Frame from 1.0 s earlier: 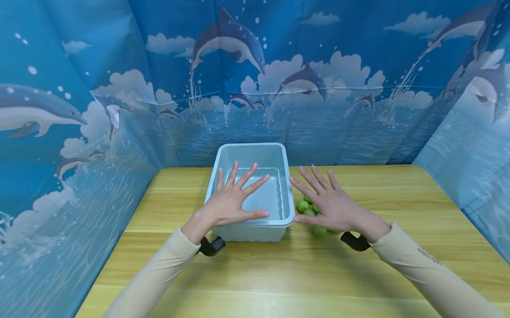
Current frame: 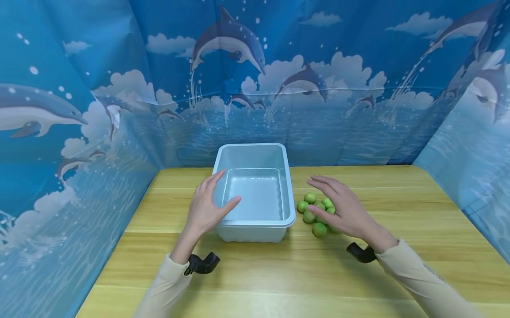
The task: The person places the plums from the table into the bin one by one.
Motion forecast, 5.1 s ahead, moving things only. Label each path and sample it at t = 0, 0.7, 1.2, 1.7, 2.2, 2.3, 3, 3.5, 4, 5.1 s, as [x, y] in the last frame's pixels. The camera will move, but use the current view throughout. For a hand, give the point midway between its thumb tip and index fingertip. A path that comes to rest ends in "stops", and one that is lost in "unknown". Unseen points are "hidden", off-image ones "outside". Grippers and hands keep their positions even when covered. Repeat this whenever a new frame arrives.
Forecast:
left hand: [239, 183] [228, 187] [229, 186] unknown
right hand: [317, 194] [336, 196] [341, 208] [341, 221] [342, 225] [342, 225] [341, 226] [342, 227] [343, 228] [345, 223]

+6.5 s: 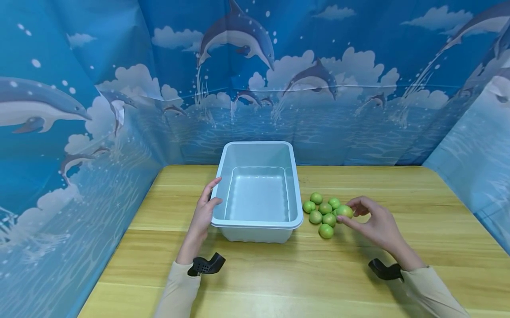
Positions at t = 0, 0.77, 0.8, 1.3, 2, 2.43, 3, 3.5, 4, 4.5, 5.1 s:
green plum: [344, 213] [340, 204] [339, 203] [334, 197] [323, 189] [313, 187] [302, 187] [295, 187] [289, 187] [284, 189] [279, 205]
right hand: [351, 214] [346, 205] [346, 205] [342, 199] [331, 192] [320, 189] [309, 189] [301, 189] [296, 189] [290, 192] [288, 194]

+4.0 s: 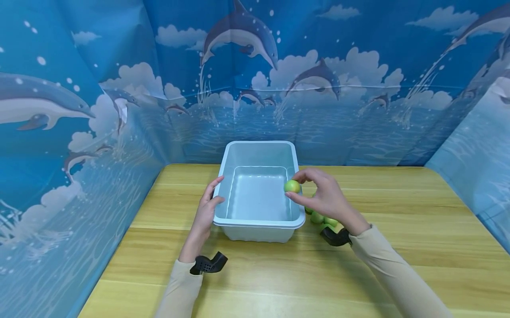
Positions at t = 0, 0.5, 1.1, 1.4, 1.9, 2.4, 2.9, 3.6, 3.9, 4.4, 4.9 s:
green plum: [292, 187] [286, 189] [282, 205] [282, 205] hidden hidden hidden hidden hidden hidden hidden
right hand: [298, 189] [292, 192] [290, 194] [292, 193] [298, 192] [309, 190] [323, 196] [328, 214] [331, 220] [334, 225] [334, 228]

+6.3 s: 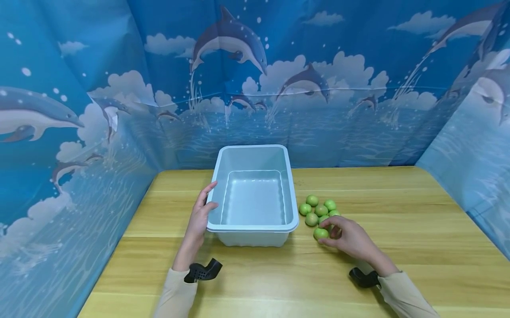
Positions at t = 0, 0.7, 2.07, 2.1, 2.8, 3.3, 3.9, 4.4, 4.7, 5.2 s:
green plum: [320, 234] [320, 235] [320, 237] [320, 237] [319, 237] [319, 236] [319, 232] [321, 228] [322, 225] [323, 221]
right hand: [327, 235] [326, 236] [326, 238] [326, 238] [325, 239] [323, 237] [324, 232] [326, 228] [326, 225] [329, 220]

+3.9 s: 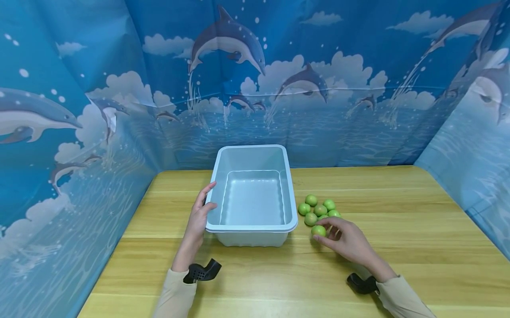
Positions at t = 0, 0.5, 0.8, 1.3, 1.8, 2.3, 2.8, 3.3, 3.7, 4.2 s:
green plum: [318, 232] [319, 228] [320, 225] [322, 221] [322, 219] [319, 216] [316, 212] [310, 208] [304, 206] [295, 203]
right hand: [323, 232] [325, 228] [325, 225] [328, 220] [328, 218] [327, 215] [324, 212] [317, 210] [310, 207] [301, 205]

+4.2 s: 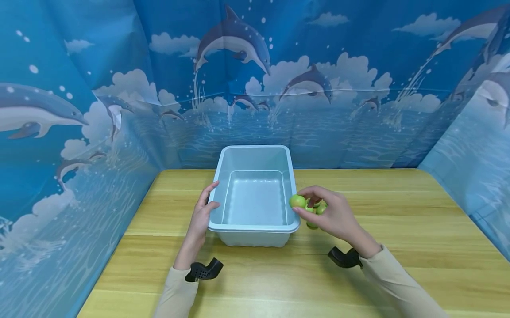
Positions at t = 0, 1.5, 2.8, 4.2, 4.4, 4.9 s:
green plum: [298, 203] [284, 199] [269, 219] stops
right hand: [305, 205] [291, 202] [288, 199] [333, 195] [338, 197] [343, 205]

